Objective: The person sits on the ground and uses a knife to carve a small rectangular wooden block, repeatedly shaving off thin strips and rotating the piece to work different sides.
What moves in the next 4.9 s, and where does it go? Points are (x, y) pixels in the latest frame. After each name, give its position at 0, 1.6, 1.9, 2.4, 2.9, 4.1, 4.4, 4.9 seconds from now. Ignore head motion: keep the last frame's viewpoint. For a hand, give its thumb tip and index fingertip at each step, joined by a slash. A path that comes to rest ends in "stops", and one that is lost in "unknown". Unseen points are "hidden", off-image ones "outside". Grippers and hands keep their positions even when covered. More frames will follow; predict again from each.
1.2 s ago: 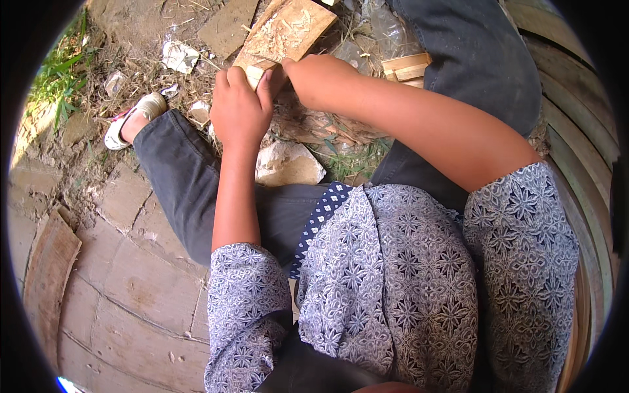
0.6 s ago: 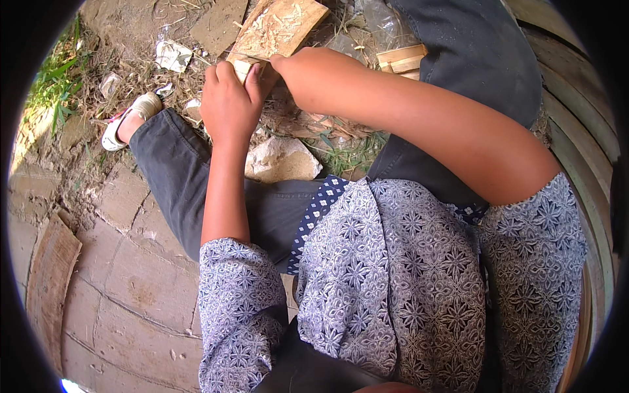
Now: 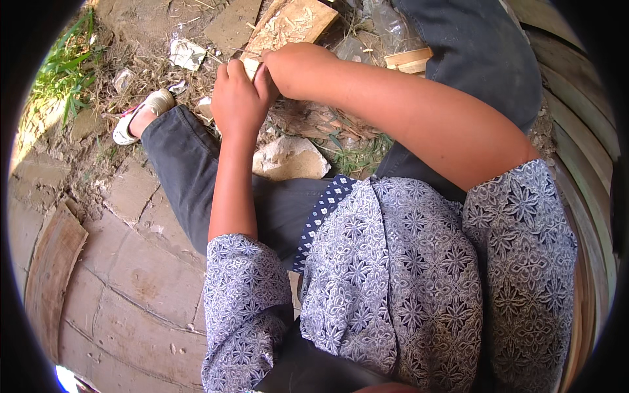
small square wooden box: (252, 71) (259, 67) (260, 71) (263, 70) (265, 68) (264, 72) (259, 71) (254, 72)
curved knife with wooden handle: (255, 55) (276, 56) (284, 60) (285, 57) (294, 56) (292, 63) (293, 56) (294, 45)
left hand: (267, 64)/(242, 73) (273, 66)/(247, 74) (274, 69)/(249, 78) (276, 68)/(251, 77) (277, 67)/(250, 74) (284, 86)/(235, 60) (280, 83)/(238, 64) (266, 88)/(238, 63)
right hand: (291, 77)/(276, 63) (312, 75)/(302, 64) (316, 73)/(308, 63) (313, 73)/(308, 63) (320, 72)/(317, 62) (317, 82)/(314, 68) (305, 82)/(304, 70) (300, 59)/(308, 59)

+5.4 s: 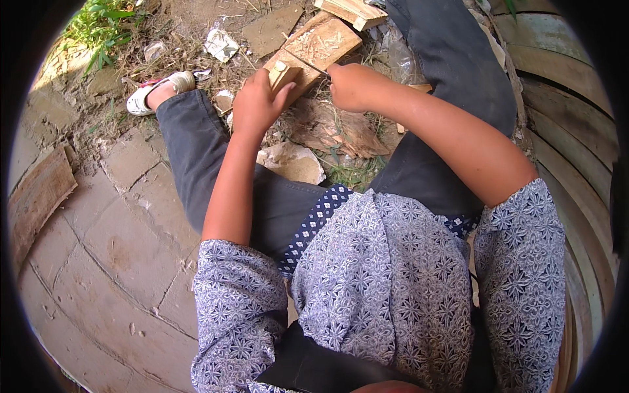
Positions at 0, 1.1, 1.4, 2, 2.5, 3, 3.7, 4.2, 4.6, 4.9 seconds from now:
curved knife with wooden handle: (322, 72) (320, 78) (316, 76) (311, 75) (303, 65) (316, 76) (313, 73) (320, 63) (315, 66) (320, 69)
left hand: (288, 84)/(267, 82) (293, 85)/(276, 84) (293, 84)/(275, 83) (288, 83)/(270, 81) (291, 79)/(273, 77) (293, 80)/(276, 78) (292, 81)/(273, 78) (277, 73)/(260, 65) (276, 67)/(261, 55) (280, 70)/(260, 52)
right hand: (337, 89)/(340, 84) (342, 103)/(341, 92) (334, 104)/(333, 93) (335, 104)/(334, 105) (320, 88)/(321, 85) (334, 98)/(335, 92) (334, 98)/(339, 100) (328, 79)/(337, 82) (330, 85)/(335, 78) (339, 91)/(342, 83)

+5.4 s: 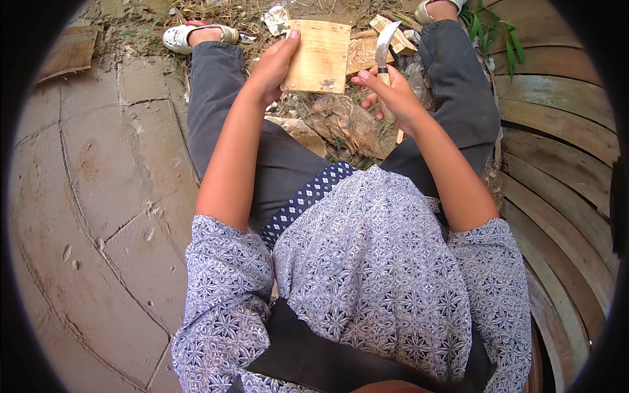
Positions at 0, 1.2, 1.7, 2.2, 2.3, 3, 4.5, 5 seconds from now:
small square wooden box: (317, 57) (358, 67) (355, 50) (342, 61) (343, 62) (342, 78) (335, 87) (338, 85)
curved knife with wooden handle: (382, 68) (451, 74) (451, 57) (418, 51) (415, 53) (388, 77) (353, 102) (353, 96)
left hand: (297, 32)/(311, 44) (314, 101)/(320, 39) (299, 84)/(306, 72) (268, 62)/(240, 36) (273, 62)/(250, 38) (333, 78)/(326, 61) (342, 91)/(325, 79) (347, 88)/(329, 78)
right hand: (361, 74)/(368, 76) (407, 92)/(425, 69) (448, 45)/(426, 42) (381, 69)/(403, 53) (379, 69)/(400, 54) (369, 83)/(376, 83) (357, 115)/(356, 110) (362, 128)/(361, 120)

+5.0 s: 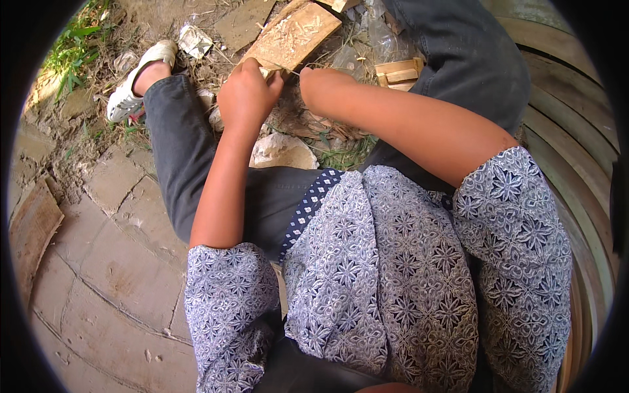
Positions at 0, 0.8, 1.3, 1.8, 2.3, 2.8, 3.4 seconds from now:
small square wooden box: (267, 76) (239, 81) (254, 74) (263, 71) (260, 72) (259, 75) (256, 76)
curved knife with wooden handle: (294, 73) (308, 66) (306, 59) (303, 57) (301, 54) (303, 61) (307, 60)
left hand: (278, 74)/(254, 74) (247, 61)/(216, 59) (279, 83)/(218, 57) (288, 79)/(226, 56) (286, 80)/(225, 57) (285, 85)/(221, 61) (282, 85)/(220, 62)
right hand: (321, 101)/(318, 91) (307, 73)/(318, 71) (307, 68)/(318, 69) (327, 72)/(331, 68) (306, 63)/(318, 61) (326, 74)/(328, 69) (321, 73)/(326, 70)

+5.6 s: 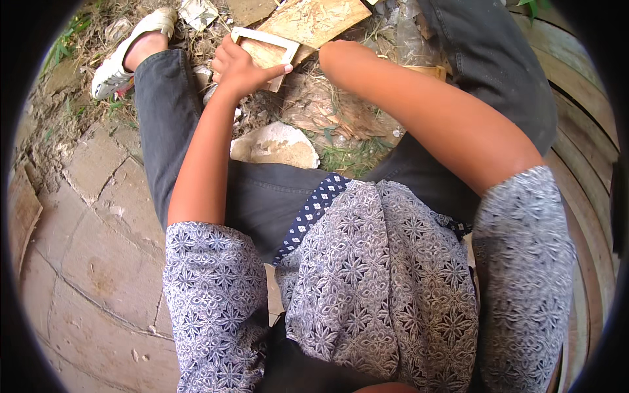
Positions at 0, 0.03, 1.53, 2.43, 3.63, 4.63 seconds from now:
curved knife with wooden handle: (313, 48) (313, 49) (325, 48) (323, 47) (328, 49) (326, 44)
right hand: (344, 73)/(342, 68) (341, 71)/(339, 66) (355, 65)/(359, 66) (334, 61)/(342, 58) (341, 64)/(349, 60) (330, 54)/(342, 55)

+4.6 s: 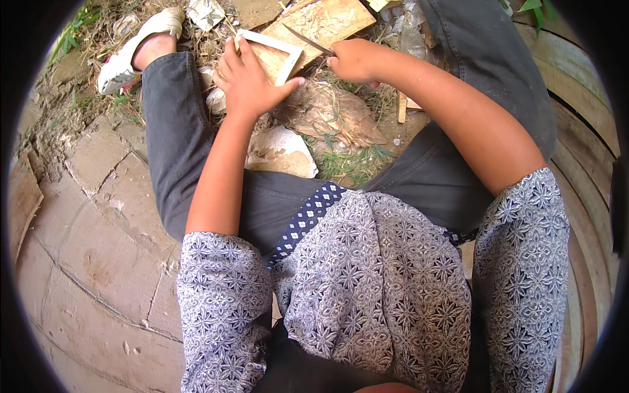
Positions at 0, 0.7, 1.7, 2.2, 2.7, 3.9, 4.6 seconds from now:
small square wooden box: (270, 61) (260, 65) (261, 64) (267, 58) (271, 59) (256, 59) (274, 63)
curved knife with wooden handle: (327, 52) (318, 59) (309, 56) (317, 51) (328, 55) (327, 14) (314, 41)
left hand: (296, 78)/(237, 38) (284, 83)/(238, 45) (283, 80)/(239, 43) (287, 77)/(242, 40) (290, 76)/(244, 38) (247, 72)/(252, 39) (289, 54)/(240, 32)
right hand: (331, 63)/(342, 64) (343, 76)/(339, 71) (335, 78)/(333, 77) (326, 66)/(338, 63) (344, 71)/(352, 72) (304, 30)/(321, 30) (309, 51)/(319, 48)

